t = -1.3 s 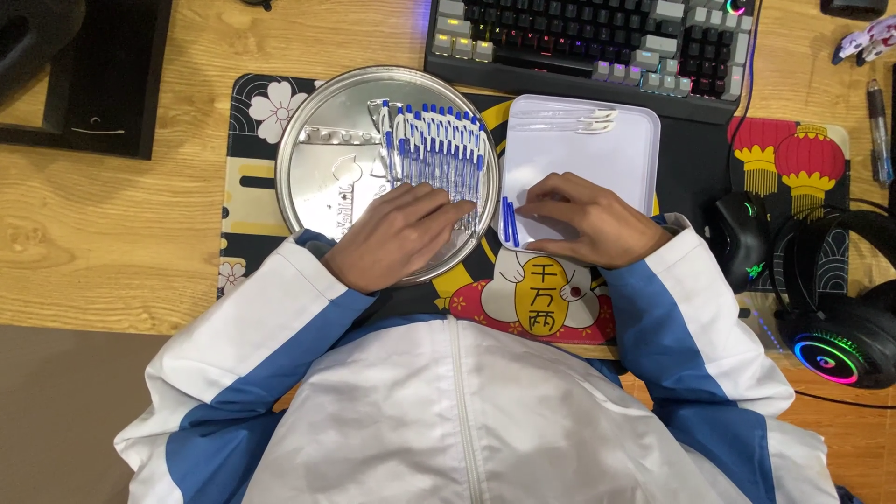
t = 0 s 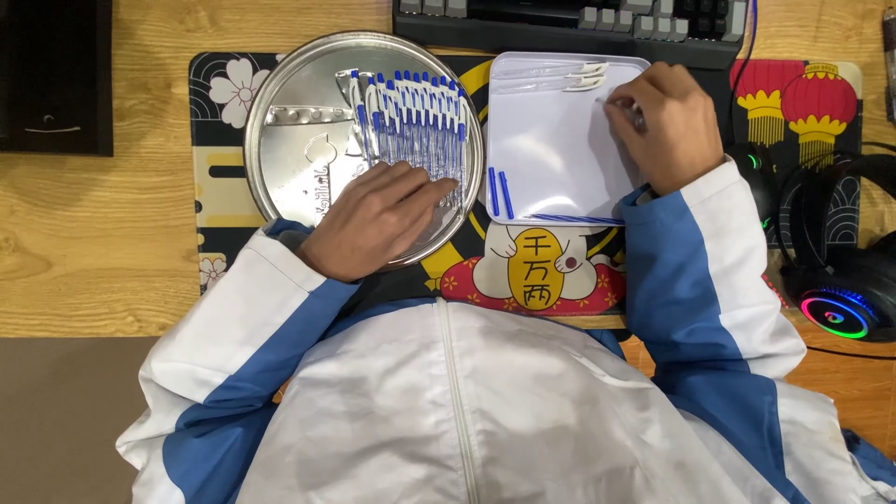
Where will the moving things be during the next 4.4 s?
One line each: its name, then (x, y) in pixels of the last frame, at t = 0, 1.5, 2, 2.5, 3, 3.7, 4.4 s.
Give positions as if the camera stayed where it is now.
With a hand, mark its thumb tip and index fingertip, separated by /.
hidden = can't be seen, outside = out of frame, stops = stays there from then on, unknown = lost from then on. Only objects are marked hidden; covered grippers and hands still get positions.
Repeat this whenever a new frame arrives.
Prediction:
clear pen with white clip: (361, 118) (361, 118) (361, 118) (361, 118) (344, 107) (343, 127) (402, 147)
left hand: (432, 205)/(450, 186) (431, 212)/(448, 192) (429, 211)/(446, 193) (381, 155)/(386, 127) (373, 147)/(364, 121) (339, 153)/(332, 106) (407, 164)/(423, 124)
right hand: (608, 108)/(620, 99) (639, 74)/(647, 69) (639, 69)/(645, 66) (637, 80)/(642, 79) (608, 104)/(606, 105) (595, 109)/(594, 112) (493, 206)/(486, 202)

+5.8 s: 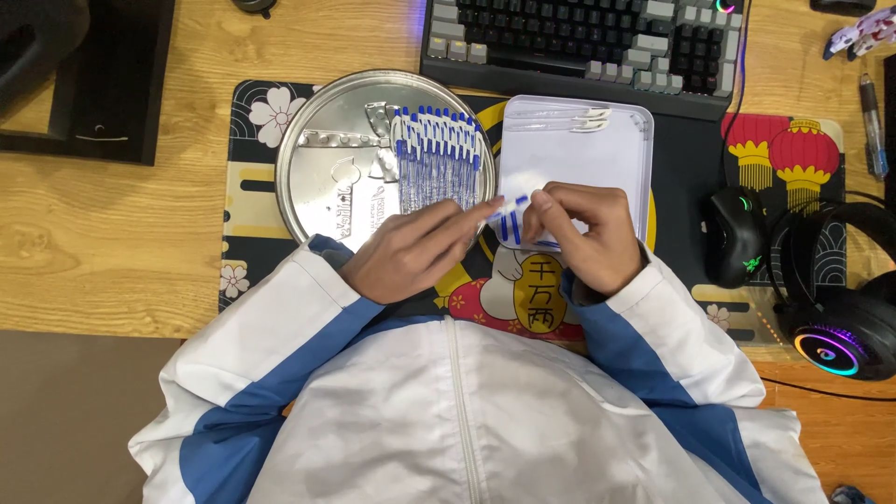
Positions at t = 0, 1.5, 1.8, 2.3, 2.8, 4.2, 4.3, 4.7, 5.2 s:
clear pen with white clip: (490, 217) (463, 209) (463, 210) (465, 212) (467, 213) (472, 217) (472, 216) (476, 211) (488, 220)
blue pen plunger: (521, 200) (521, 206) (515, 217) (519, 216) (515, 218) stops
left hand: (469, 234)/(500, 201) (451, 216)/(478, 188) (451, 216)/(478, 189) (455, 216)/(482, 190) (456, 219)/(482, 194) (456, 224)/(481, 200) (456, 224)/(482, 203) (461, 220)/(484, 202) (458, 226)/(481, 217)
right hand: (538, 192)/(529, 237) (531, 224)/(540, 223) (523, 224)/(534, 227) (534, 223)/(534, 190) (525, 233)/(524, 195) (519, 230)/(518, 199) (521, 227)/(520, 198) (518, 229)/(505, 201) (515, 228)/(505, 214)

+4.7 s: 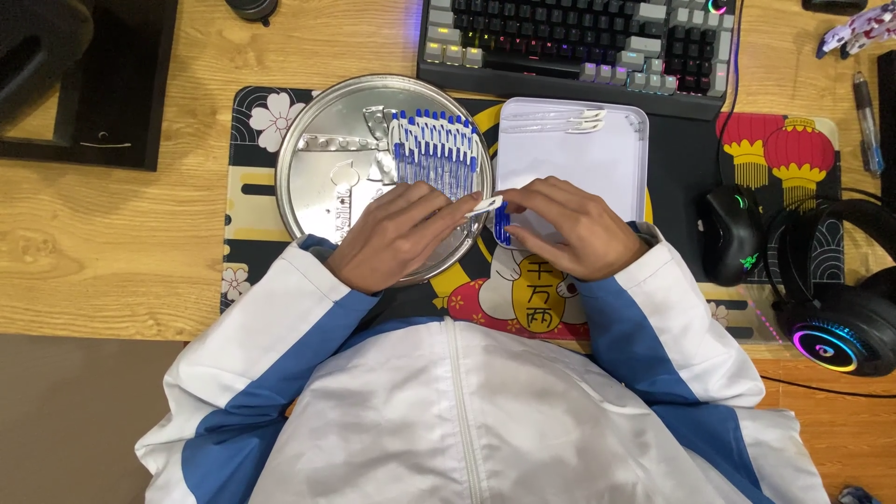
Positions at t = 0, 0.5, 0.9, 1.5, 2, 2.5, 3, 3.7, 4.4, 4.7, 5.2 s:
clear pen with white clip: (472, 211) (484, 219) (477, 222) (469, 205) (456, 188) (452, 183) (453, 182) (474, 203) (475, 231) (476, 233) (471, 220)
thin blue ink refill: hidden hidden hidden (527, 208) (550, 178) (568, 196) (584, 224) hidden hidden hidden hidden
left hand: (458, 220)/(481, 203) (455, 227)/(478, 217) (459, 227)/(476, 225) (446, 213)/(466, 201) (435, 192)/(445, 172) (432, 189)/(444, 169) (432, 193)/(448, 177) (444, 211)/(466, 200) (459, 243)/(478, 240) (459, 244)/(478, 242) (455, 234)/(468, 228)
right hand: (515, 230)/(501, 201) (511, 228)/(501, 215) (503, 233)/(498, 222) (537, 213)/(527, 209) (603, 175)/(599, 170) (625, 193)/(618, 185) (595, 229)/(598, 218) (552, 222)/(546, 194) (505, 243)/(495, 226) (505, 243)/(495, 228) (560, 196)/(554, 188)

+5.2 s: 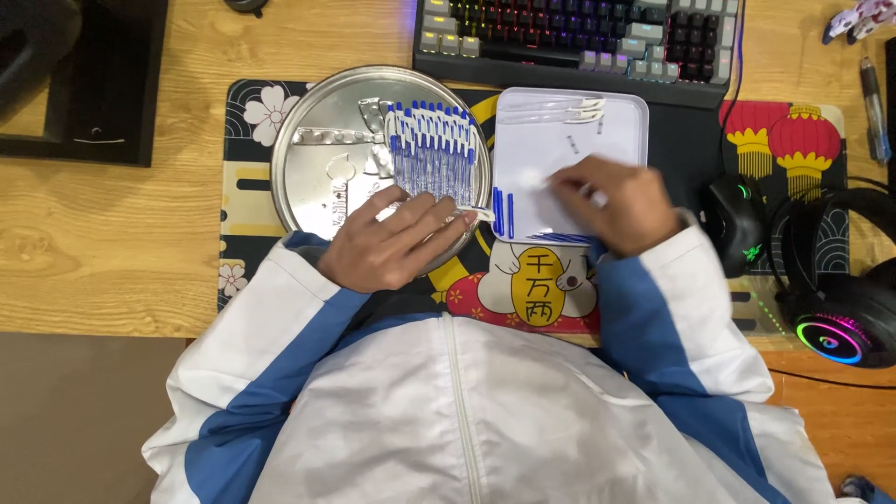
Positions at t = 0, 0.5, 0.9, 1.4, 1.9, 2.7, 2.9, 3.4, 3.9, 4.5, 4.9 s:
small metal spring: (571, 143) (571, 143) (571, 143) (571, 143) (605, 132) (622, 127) (624, 122) (624, 118) hidden hidden hidden
right hand: (562, 187)/(555, 179) (519, 197)/(516, 195) (565, 169)/(568, 164) (620, 146)/(619, 140) (627, 134)/(634, 127) (634, 129)/(642, 127) (639, 122)/(644, 123) (637, 114)/(643, 116) (620, 128)/(638, 116) (629, 121)/(626, 117) (634, 112)/(630, 110)

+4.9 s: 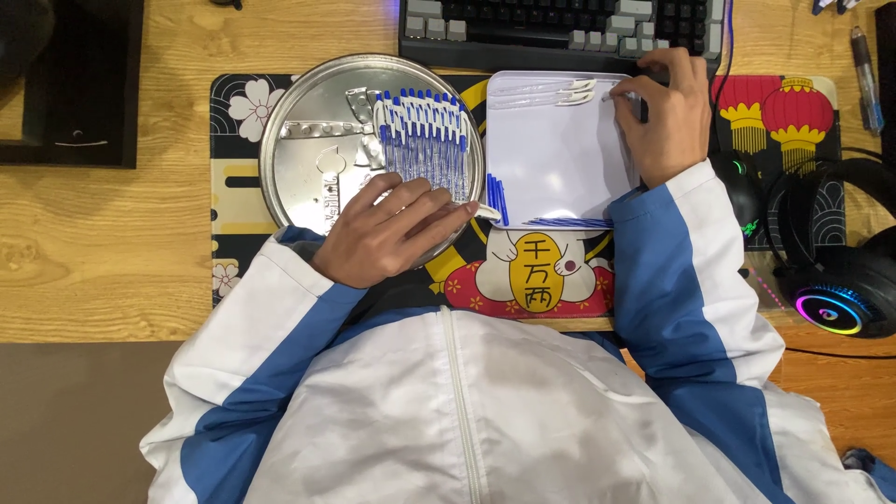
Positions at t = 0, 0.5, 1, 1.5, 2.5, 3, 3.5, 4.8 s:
clear pen with white clip: (476, 210) (477, 212) (477, 212) (478, 216) (541, 137) (536, 120) (528, 120) (530, 104)
left hand: (452, 212)/(469, 204) (450, 212)/(469, 207) (451, 211)/(469, 206) (452, 220)/(473, 212) (410, 183)/(438, 160) (419, 185)/(444, 165) (419, 181)/(441, 163) (404, 173)/(419, 152)
right hand: (623, 91)/(619, 89) (628, 89)/(632, 86) (620, 94)/(636, 87) (553, 178)/(560, 161) (573, 138)/(580, 124) (565, 121)/(570, 108) (546, 127)/(551, 120) (561, 122)/(562, 116)

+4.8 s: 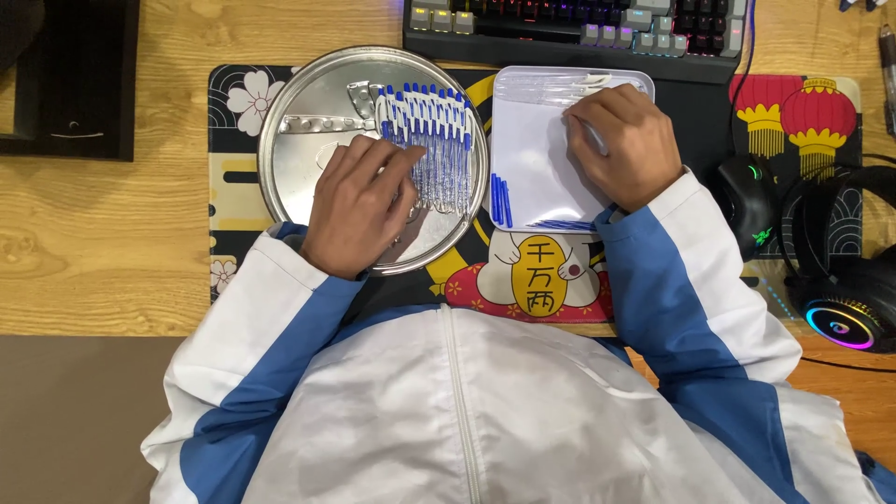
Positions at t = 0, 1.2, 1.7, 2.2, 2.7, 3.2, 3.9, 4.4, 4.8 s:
clear pen with white clip: (539, 101) (557, 102) stops
clear pen with white clip: (384, 119) (372, 91) (340, 92) (337, 120) (418, 148) (427, 151) (433, 154) (449, 158) (458, 181)
left hand: (405, 172)/(421, 150) (400, 134)/(405, 123) (369, 133)/(374, 121) (337, 133)/(333, 100) (410, 157)/(433, 138) (425, 162)/(450, 120) (422, 176)/(451, 122) (428, 181)/(465, 130) (434, 202)/(472, 157)
right hand: (571, 120)/(572, 114) (539, 145)/(537, 145) (530, 160)/(526, 158) (512, 171)/(506, 166) (472, 202)/(460, 196) (447, 222)/(434, 216) (439, 230)/(422, 222) (434, 233)/(423, 231) (496, 192)/(492, 221)

